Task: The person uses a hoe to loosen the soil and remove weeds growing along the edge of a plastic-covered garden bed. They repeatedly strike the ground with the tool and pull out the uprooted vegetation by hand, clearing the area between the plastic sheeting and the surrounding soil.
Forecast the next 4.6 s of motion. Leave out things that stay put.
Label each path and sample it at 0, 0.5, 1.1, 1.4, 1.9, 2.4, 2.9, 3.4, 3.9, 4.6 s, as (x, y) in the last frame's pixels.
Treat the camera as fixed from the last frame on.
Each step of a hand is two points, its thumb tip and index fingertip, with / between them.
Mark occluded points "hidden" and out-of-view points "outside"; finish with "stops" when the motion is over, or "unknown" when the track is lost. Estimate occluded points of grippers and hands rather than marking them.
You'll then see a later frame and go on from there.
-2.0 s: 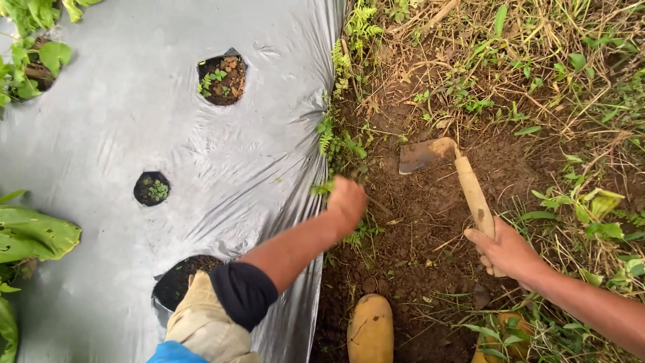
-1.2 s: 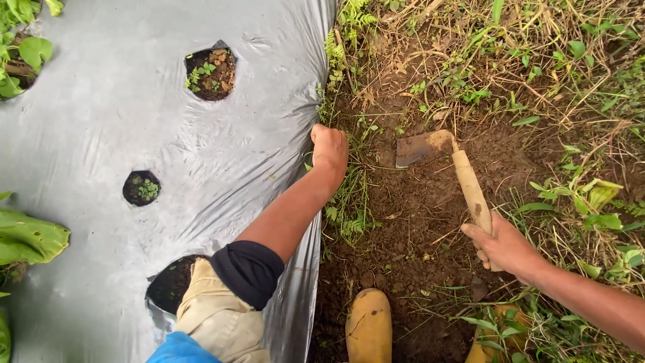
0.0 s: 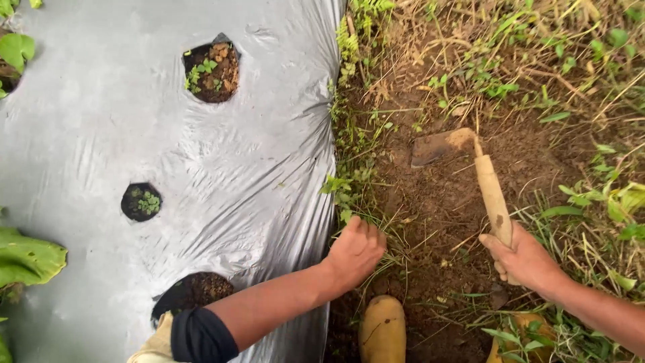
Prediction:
handful of green weeds: (375, 247) (382, 213) (386, 230) (423, 262) (387, 199) (402, 234) (435, 292) hidden hidden hidden
small tuft of thin weeds: hidden hidden hidden hidden hidden hidden hidden hidden (406, 205) (411, 230)
left hand: (364, 253)/(369, 233) (348, 207)/(341, 210) (345, 241)/(342, 220) (371, 267)/(369, 263) (347, 193)/(342, 184) (374, 230)/(396, 208) (389, 283)/(387, 285) (410, 251)/(434, 203) (377, 209)/(391, 193) (387, 230)/(392, 221)
right hand: (485, 239)/(490, 236) (486, 239)/(488, 233) (489, 241)/(491, 239) (490, 241)/(497, 230) (493, 243)/(497, 236) (491, 245)/(494, 233) (492, 246)/(497, 231) (501, 245)/(506, 248) (503, 245)/(508, 246) (500, 245)/(505, 242)

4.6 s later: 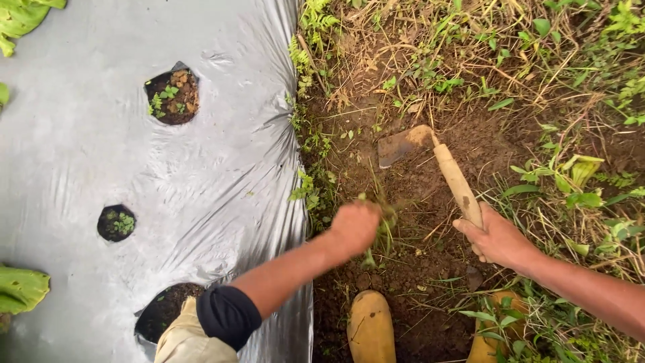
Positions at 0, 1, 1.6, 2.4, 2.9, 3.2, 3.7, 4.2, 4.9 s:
hand hoe with wooden handle: (448, 165) (447, 166) (462, 175) outside (574, 227) (592, 217) (631, 143) (591, 110) (573, 173)
small tuft of thin weeds: (383, 224) (379, 196) (408, 220) (568, 194) hidden hidden hidden hidden hidden
left hand: (360, 226)/(364, 217) (352, 211)/(378, 175) (389, 224)/(396, 219) (506, 238)/(483, 244) (559, 281)/(533, 276) (597, 246)/(573, 259) (567, 16)/(607, 20) (630, 89)/outside (622, 69)/(610, 66)
right hand: (458, 225)/(465, 222) (457, 227)/(464, 215) (472, 241)/(477, 241) (637, 296)/(630, 292) (599, 299)/(603, 289) (622, 288)/(619, 272) outside (610, 162)/(625, 164) (538, 224)/(548, 231)

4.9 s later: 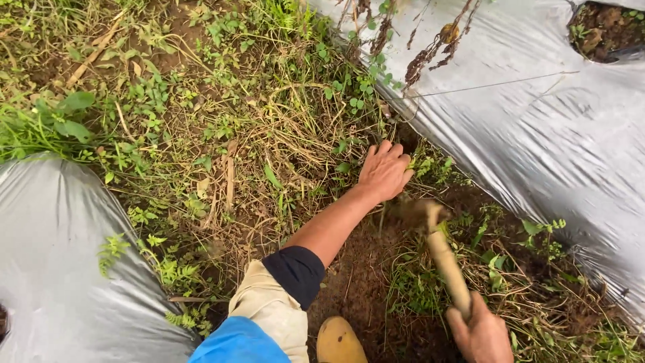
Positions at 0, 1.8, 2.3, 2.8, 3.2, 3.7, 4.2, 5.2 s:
hand hoe with wooden handle: (441, 252) (422, 212) (410, 182) (410, 172) (401, 239) (432, 204) (428, 247) (433, 230)
left hand: (411, 173)/(403, 169) (341, 194)/(350, 190) (343, 206)/(345, 192) (328, 222)/(331, 217) (341, 224)/(368, 206) (339, 213)/(339, 196) (359, 224)/(392, 216) (335, 203)/(351, 205)
right hand: (453, 314)/(462, 310) (410, 259)/(415, 259) (396, 237)/(405, 237) (388, 235)/(392, 229) (383, 289)/(384, 295) (410, 256)/(418, 254) (398, 300)/(402, 301) (404, 281)/(408, 277)

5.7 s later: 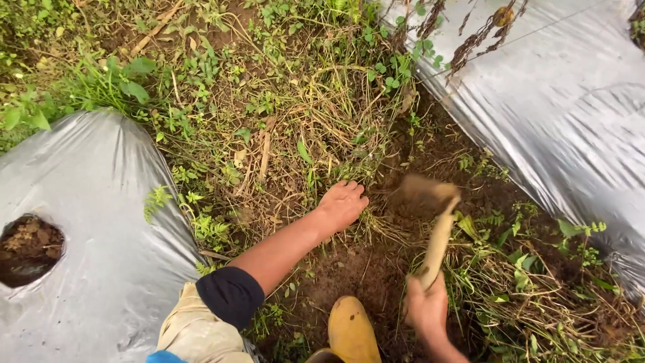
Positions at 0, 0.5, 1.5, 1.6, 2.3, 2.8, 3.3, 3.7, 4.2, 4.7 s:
hand hoe with wooden handle: (441, 230) (438, 213) (423, 192) (430, 181) (388, 161) (381, 210) (400, 178) (372, 195) (369, 173) (365, 169)
tangle of dry grass and weeds: (329, 118) (329, 118) (329, 118) (329, 118) (329, 118) (329, 118) (313, 119) (309, 120) (306, 121) (303, 124)
left hand: (361, 205)/(367, 191) (340, 206)/(362, 195) (330, 209)/(348, 201) (335, 210)/(345, 203) (316, 212)/(340, 199) (342, 184)/(377, 157) (318, 181)/(323, 171) (322, 182)/(315, 174) (319, 186)/(311, 176) (318, 188)/(308, 177)
right hand: (408, 279)/(411, 275) (406, 265)/(410, 261) (399, 250)/(403, 247) (396, 229)/(400, 229) (370, 206)/(373, 202) (368, 255)/(372, 254) (372, 228)/(378, 224) (366, 245)/(369, 242) (370, 222)/(373, 218) (363, 219)/(366, 206)

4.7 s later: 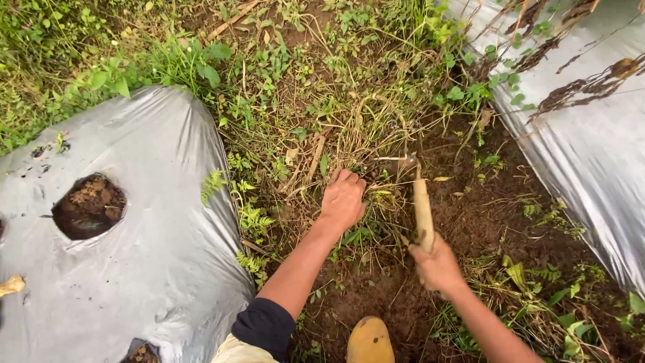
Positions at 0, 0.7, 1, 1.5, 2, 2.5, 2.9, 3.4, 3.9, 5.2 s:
hand hoe with wooden handle: (421, 198) (330, 174) (343, 195) (339, 202) (380, 163) (391, 207) (385, 223) (385, 246) (402, 220) (427, 256)
tangle of dry grass and weeds: (363, 139) (283, 161) (285, 161) (285, 166) (285, 164) (290, 168) (289, 170) (288, 183) stops
left hand: (365, 205)/(356, 192) (340, 222)/(346, 208) (344, 219)/(335, 166) (320, 211)/(313, 172) (321, 220)/(315, 183) (354, 229)/(339, 163) (358, 226)/(358, 178) (342, 244)/(349, 224) (328, 243)/(346, 234) (305, 281)/(331, 277)
right hand: (410, 248)/(415, 235) (362, 218)/(359, 210) (357, 242)/(357, 236) (333, 254)/(341, 253) (344, 213)/(354, 216) (379, 254)/(383, 250) (370, 273)/(379, 272) (376, 297)/(382, 296) (398, 266)/(405, 259) (408, 313)/(414, 311)

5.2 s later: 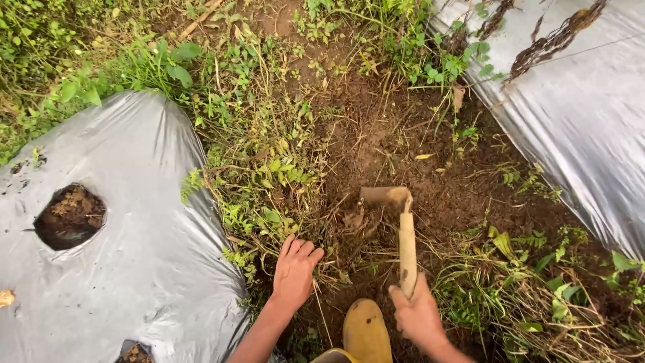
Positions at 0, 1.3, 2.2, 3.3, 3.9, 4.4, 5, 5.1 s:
hand hoe with wooden handle: (406, 230) (364, 267) (363, 283) (336, 236) (365, 161) (338, 183) (343, 146) (353, 145)
left hand: (290, 267)/(316, 260) (326, 256)/(364, 220) (289, 284)/(310, 270) (287, 265)/(300, 238) (288, 270)/(304, 243) (288, 270)/(304, 243) (295, 279)/(312, 243) (291, 290)/(313, 247)
right hand: (391, 287)/(397, 285) (374, 325)/(381, 319) (374, 341)/(371, 325) (348, 291)/(351, 277) (352, 218)/(357, 209) (343, 232)/(349, 224) (352, 198)/(358, 185) (364, 194)/(367, 184)

